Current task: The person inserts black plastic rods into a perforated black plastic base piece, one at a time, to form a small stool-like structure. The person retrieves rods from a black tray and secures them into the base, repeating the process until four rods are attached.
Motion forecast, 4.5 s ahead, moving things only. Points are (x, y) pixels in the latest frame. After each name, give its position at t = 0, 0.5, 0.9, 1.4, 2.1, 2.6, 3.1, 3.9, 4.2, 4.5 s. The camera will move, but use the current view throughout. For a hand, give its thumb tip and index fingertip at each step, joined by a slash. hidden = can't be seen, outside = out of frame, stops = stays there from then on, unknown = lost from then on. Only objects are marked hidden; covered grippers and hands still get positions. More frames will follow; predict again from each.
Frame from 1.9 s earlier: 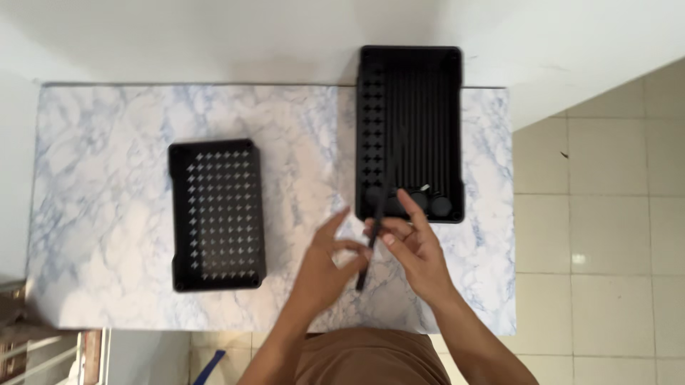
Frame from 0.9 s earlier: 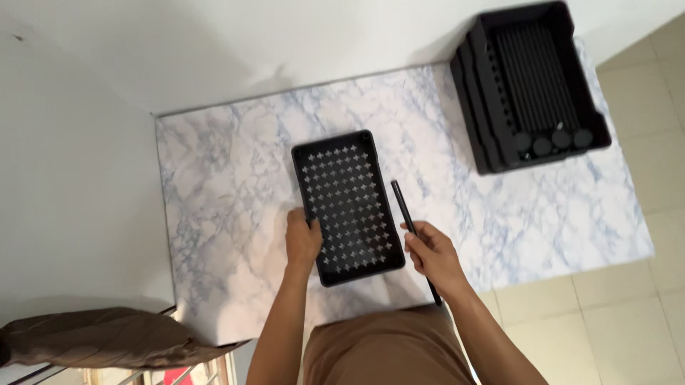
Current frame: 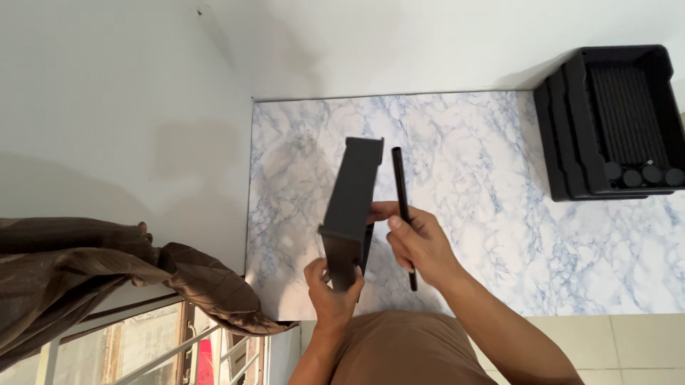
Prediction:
black perforated base tray: (352, 214) (362, 224) (354, 275) (368, 279) (362, 270) (368, 262) (372, 261) (373, 274) (375, 277) (382, 279)
black plastic rod: (405, 218) (407, 250) (388, 292) (447, 255) (457, 226) (467, 220) (471, 224) (475, 229) (473, 225) (480, 229)
left hand: (359, 270)/(327, 258) (345, 305)/(327, 268) (364, 244)/(340, 199) (338, 236)/(346, 229) (344, 237)/(350, 232) (357, 235)/(359, 230) (363, 235)/(364, 231) (368, 235)/(372, 230) (374, 241)/(370, 229) (397, 263)/(377, 229)
right hand: (394, 217)/(374, 212) (382, 271)/(381, 258) (378, 324)/(371, 307) (431, 259)/(424, 245) (426, 239)/(414, 221) (429, 233)/(418, 218) (422, 234)/(418, 223) (393, 247)/(394, 231) (393, 243)/(393, 232) (397, 245)/(402, 226)

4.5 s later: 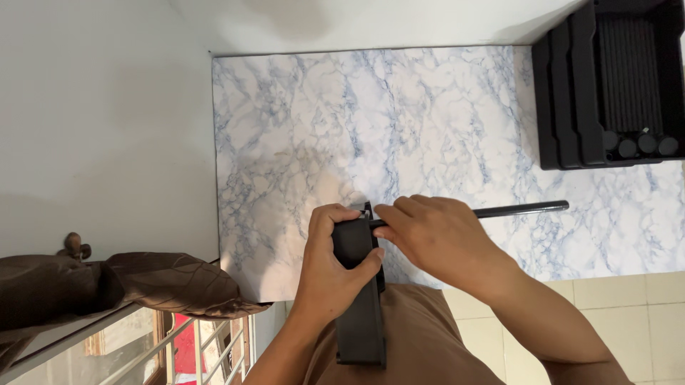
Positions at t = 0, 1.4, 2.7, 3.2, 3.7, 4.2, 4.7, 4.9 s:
black plastic rod: (469, 214) (461, 218) (454, 212) stops
left hand: (378, 252)/(355, 217) (367, 253)/(344, 219) (364, 248)/(340, 217) (363, 246)/(341, 215) stops
right hand: (378, 234)/(382, 212) (372, 232)/(382, 220) (388, 232)/(395, 215) (396, 227)/(396, 210) (426, 219)/(429, 206) (459, 219)/(472, 197) (434, 228)/(444, 203) (395, 231)/(398, 207)

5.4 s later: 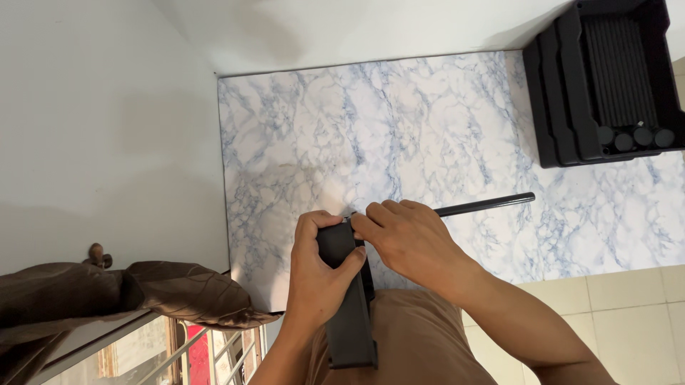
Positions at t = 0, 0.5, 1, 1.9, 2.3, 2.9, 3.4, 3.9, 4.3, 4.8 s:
right hand: (367, 234)/(365, 227) (387, 234)/(392, 220) (407, 231)/(413, 211) (435, 217)/(444, 206) (441, 218)/(449, 195) (446, 217)/(459, 202) (366, 237)/(369, 219) (359, 236)/(361, 226) (378, 235)/(381, 219) (388, 234)/(388, 214)

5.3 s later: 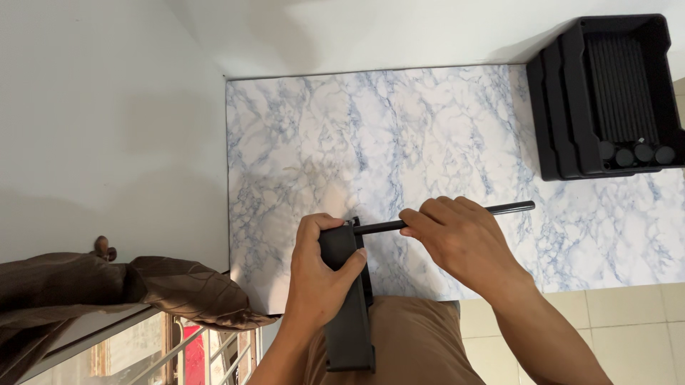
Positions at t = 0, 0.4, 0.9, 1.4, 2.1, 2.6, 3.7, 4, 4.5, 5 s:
black perforated base tray: (347, 296) (345, 296) (342, 295) (344, 297) (342, 298) (341, 293) (318, 267) (316, 266) stops
black plastic rod: (445, 217) (442, 218) (435, 215) (443, 222) (441, 221) (441, 220) (413, 194) (412, 193) (409, 186) (407, 184)
left hand: (360, 252)/(338, 226) (358, 252)/(337, 225) (353, 251)/(332, 225) (336, 232)/(336, 226) (334, 233)/(336, 227) (348, 239)/(337, 227) (333, 225)/(310, 200) (331, 222)/(308, 198) (301, 232)/(272, 195) (347, 302)/(270, 238)
right hand: (403, 234)/(408, 219) (424, 228)/(433, 216) (458, 219)/(468, 203) (410, 233)/(418, 216) (360, 238)/(364, 230) (377, 239)/(385, 225) (423, 198)/(431, 179) (426, 194)/(436, 186) (427, 191)/(426, 170) (410, 224)/(405, 208)

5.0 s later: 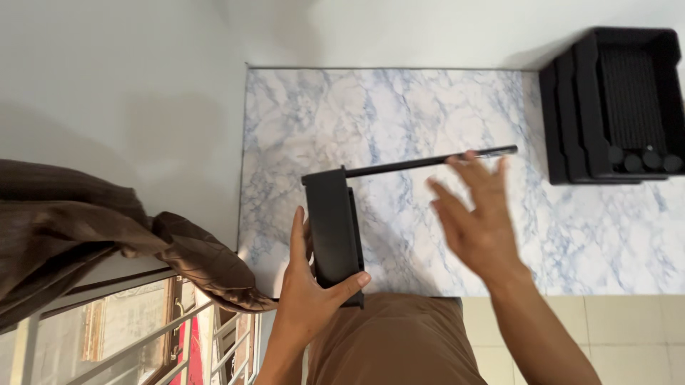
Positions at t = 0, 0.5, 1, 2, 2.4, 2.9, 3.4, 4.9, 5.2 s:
black perforated base tray: (335, 237) (354, 226) (375, 222) (369, 228) stops
black plastic rod: (431, 161) (451, 155) (460, 153) (474, 155) stops
stack of black trays holding parts: (619, 107) (619, 107) (619, 107) (624, 104) (621, 110) (591, 127) (577, 115) (548, 113) (548, 113)
left hand: (366, 271)/(296, 205) (380, 258)/(333, 196) (390, 251)/(336, 209) (388, 259)/(372, 244) (505, 245)/(514, 234) (524, 219)/(504, 201) (515, 195)/(494, 188) (520, 140)/(512, 117) (523, 141)/(515, 118)
right hand: (431, 201)/(428, 184) (418, 257)/(414, 242) (485, 254)/(478, 237) (563, 172)/(575, 153) (559, 182)/(566, 162) (520, 206)/(528, 182) (515, 199)/(519, 169) (538, 137)/(548, 145) (562, 130)/(569, 135)

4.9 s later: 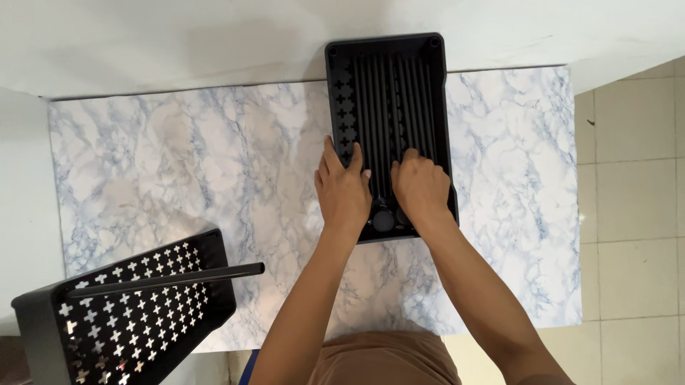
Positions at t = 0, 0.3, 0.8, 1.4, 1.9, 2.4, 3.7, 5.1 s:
black perforated base tray: (126, 315) (126, 315) (126, 315) (126, 315) (126, 315) (126, 315) (130, 299) (127, 299)
black plastic rod: (168, 280) (168, 280) (168, 280) (168, 280) (168, 280) (168, 280) (172, 260) (168, 265)
black plastic rod: hidden (413, 121) (410, 185) (436, 210) (372, 267) (306, 318) outside outside
left hand: (366, 173)/(356, 146) (368, 174)/(359, 147) (368, 173)/(369, 161) (360, 187)/(356, 165) (262, 369)/(267, 351) outside (128, 356)/(66, 291) (119, 358)/(64, 290)
right hand: (396, 163)/(410, 171) (408, 161)/(421, 164) (421, 230)/(428, 228) (436, 251)/(442, 234) (399, 296)/(395, 283) (318, 333)/(316, 316) outside/(210, 373) outside/(192, 376)

